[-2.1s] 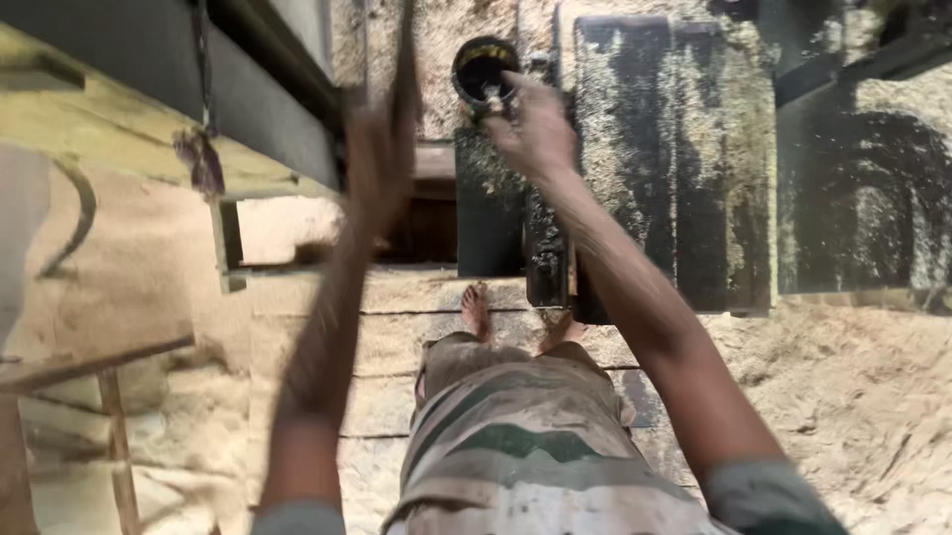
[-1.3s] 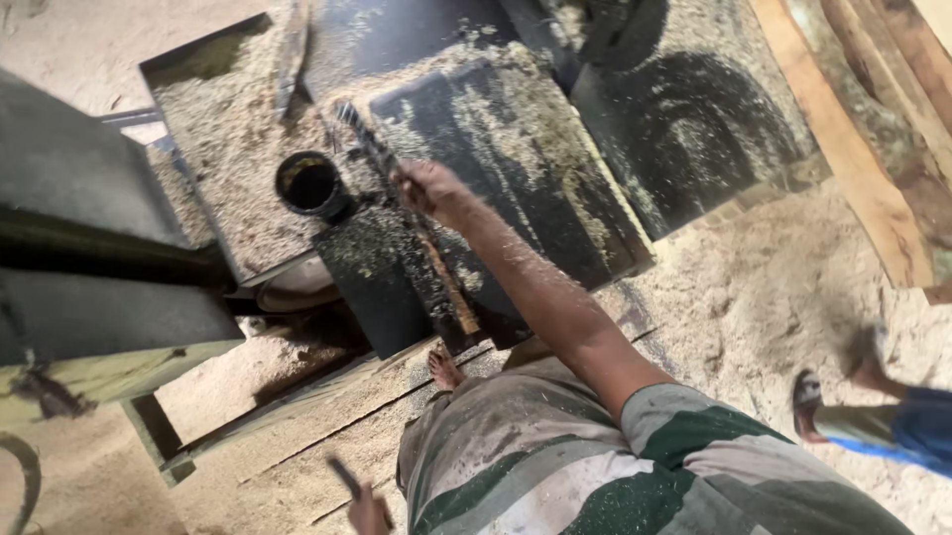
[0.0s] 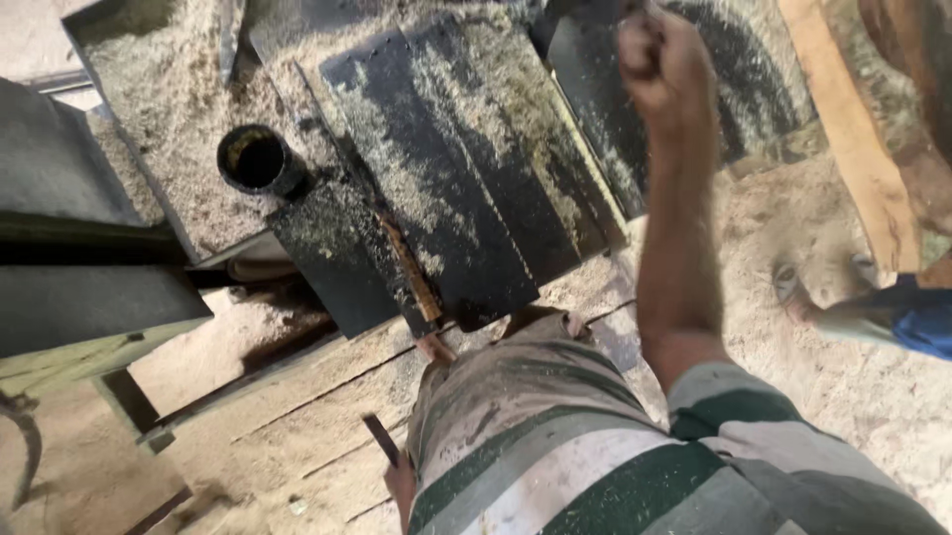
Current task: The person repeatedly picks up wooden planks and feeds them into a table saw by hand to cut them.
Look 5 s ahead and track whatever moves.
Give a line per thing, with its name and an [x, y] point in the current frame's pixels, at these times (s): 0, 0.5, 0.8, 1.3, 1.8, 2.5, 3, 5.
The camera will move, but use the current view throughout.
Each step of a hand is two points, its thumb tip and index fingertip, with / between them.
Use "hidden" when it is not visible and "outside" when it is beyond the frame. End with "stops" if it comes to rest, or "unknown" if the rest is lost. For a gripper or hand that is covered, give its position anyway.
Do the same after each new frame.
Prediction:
flat dark metal bar: [385, 446] [397, 455] [395, 409] [385, 446] [329, 409] [261, 319] outside hidden
small dark oil brush: [643, 12] [654, 46] [659, 59] [640, 102] [634, 215] [261, 175] stops
left hand: [400, 441]/[410, 445] [413, 446]/[428, 451] [408, 411]/[418, 412] [399, 443]/[404, 461] [335, 401]/[345, 408] [251, 341]/[294, 328] outside unknown
right hand: outside [716, 0]/[714, 21] [659, 56]/[652, 79] [652, 121]/[642, 141] [628, 221]/[623, 242] [368, 199]/[378, 201] [520, 216]/[528, 198] [519, 215]/[527, 201]

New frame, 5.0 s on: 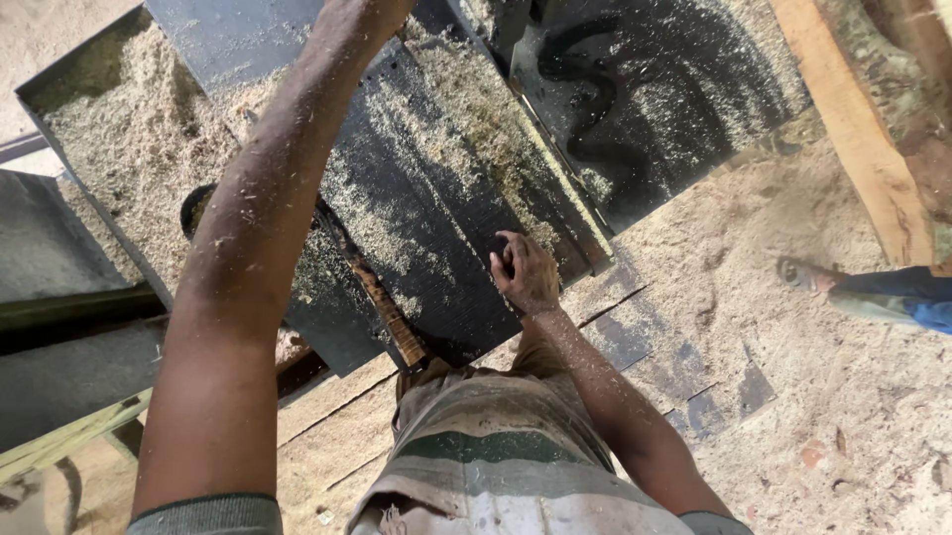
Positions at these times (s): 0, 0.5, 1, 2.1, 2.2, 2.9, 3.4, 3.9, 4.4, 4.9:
flat dark metal bar: hidden hidden hidden [446, 231] [423, 279] [372, 309] [396, 308] hidden hidden hidden
right hand: [496, 252]/[503, 235] [495, 253]/[503, 236] [493, 256]/[497, 240] [505, 260]/[503, 248] [510, 260]/[507, 249] [617, 327]/[614, 308] [700, 295]/[697, 279] [908, 219]/[906, 201] outside outside

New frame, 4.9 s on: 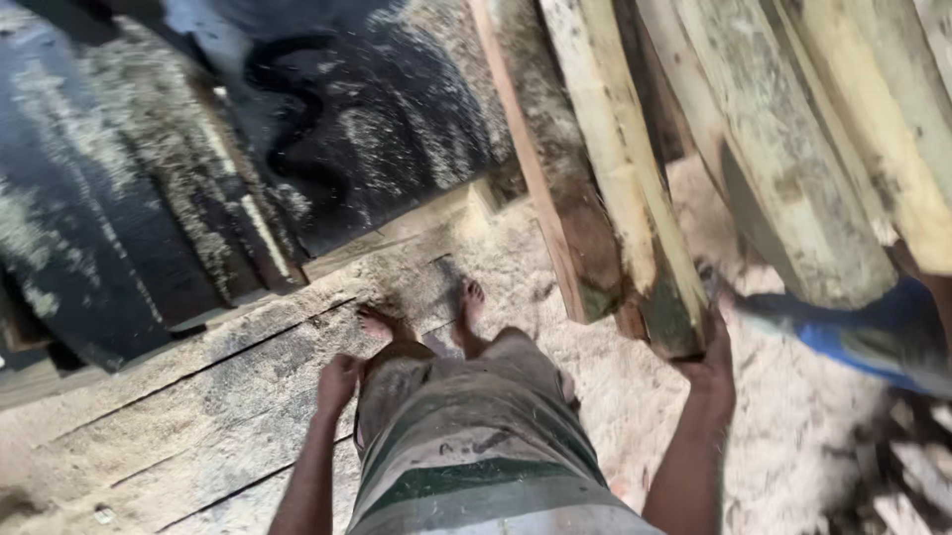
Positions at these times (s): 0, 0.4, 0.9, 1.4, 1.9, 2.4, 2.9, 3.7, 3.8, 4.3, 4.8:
pale yellow wooden plank: [625, 171] [546, 187] [417, 238] [472, 380] [459, 519] [399, 454] [355, 360] [256, 202] [235, 186] [200, 126] [205, 121]
left hand: [366, 355]/[358, 356] [560, 325]/[541, 290] [414, 352]/[418, 336] [520, 498]/[504, 479] outside outside [440, 486]/[430, 471] [346, 341]/[323, 338] [331, 325]/[294, 320] [263, 229]/[218, 226] [248, 208]/[203, 206]
right hand: [713, 297]/[680, 286] [619, 366]/[584, 357] [492, 402]/[499, 379] [500, 441]/[501, 406] outside/[501, 528] [446, 521]/[451, 468] [394, 430]/[397, 388] [333, 303]/[337, 271] [327, 282]/[331, 253] [279, 188]/[283, 156] [310, 184]/[297, 162]

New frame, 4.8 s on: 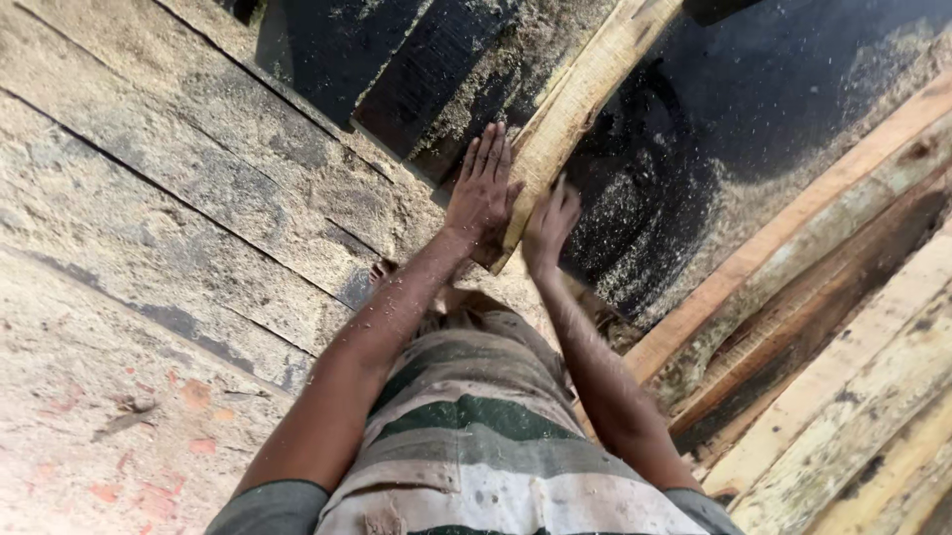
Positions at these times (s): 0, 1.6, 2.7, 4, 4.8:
pale yellow wooden plank: [580, 92] hidden [479, 340] [416, 313] [555, 128]
left hand: [522, 178]/[504, 130] [344, 339]/[324, 323] [436, 411]/[432, 374] [337, 426]/[333, 406] [468, 284]/[453, 224]
right hand: [547, 197]/[561, 175] [753, 18]/[776, 12] [424, 516]/[430, 499] [373, 343]/[431, 324] [468, 208]/[528, 198]

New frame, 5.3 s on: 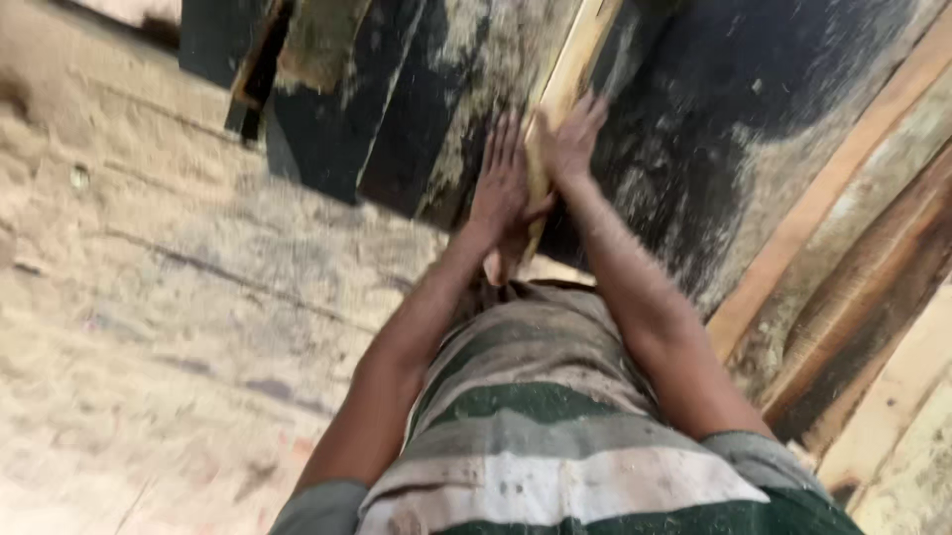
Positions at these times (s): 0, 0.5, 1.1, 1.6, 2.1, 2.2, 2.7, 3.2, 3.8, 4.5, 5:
pale yellow wooden plank: [565, 86] [562, 107] [597, 52] hidden hidden hidden [499, 343] [429, 424] [456, 334] [513, 196] [547, 115]
left hand: [561, 188]/[519, 116] [498, 162]/[442, 110] [430, 149]/[403, 118] [428, 150]/[413, 118] [437, 179]/[408, 147] [449, 223]/[424, 196] [492, 426]/[476, 404] outside/[389, 534] [414, 491]/[414, 464] [466, 345]/[465, 335] [531, 254]/[496, 191]
right hand: [546, 112]/[590, 85] [571, 169]/[567, 161] [632, 54]/[640, 51] outside [585, 396]/[586, 384] [573, 428]/[575, 415] [512, 501]/[514, 483] [393, 469]/[411, 452] [428, 369]/[437, 357] [461, 299]/[463, 282] [520, 159]/[556, 145]

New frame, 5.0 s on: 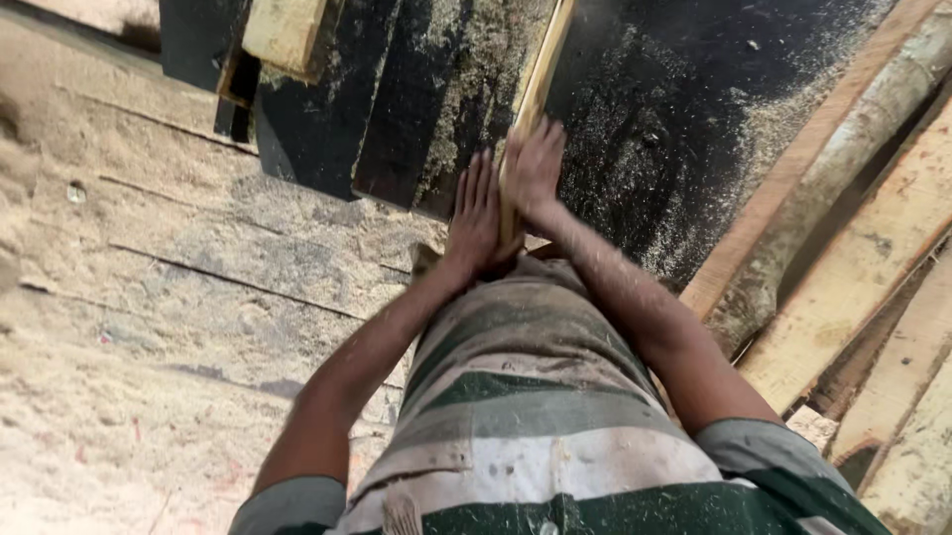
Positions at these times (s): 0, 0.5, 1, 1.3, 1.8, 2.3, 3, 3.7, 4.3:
pale yellow wooden plank: [538, 86] [556, 54] [572, 31] hidden hidden hidden hidden hidden hidden
thick tan plank with bark edge: [860, 275] [860, 275] [860, 275] [860, 275] [860, 275] [860, 275] [768, 388] [705, 409] [536, 359]
left hand: [531, 228]/[492, 167] [567, 124]/[525, 54] [413, 129]/[385, 92] [407, 130]/[388, 94] [411, 150]/[390, 113] [444, 293]/[431, 300] [561, 445]/[564, 434] [626, 473]/[612, 446] [470, 470]/[460, 416]
right hand: [514, 134]/[550, 117] [555, 134]/[548, 128] [608, 24]/[625, 16] unknown

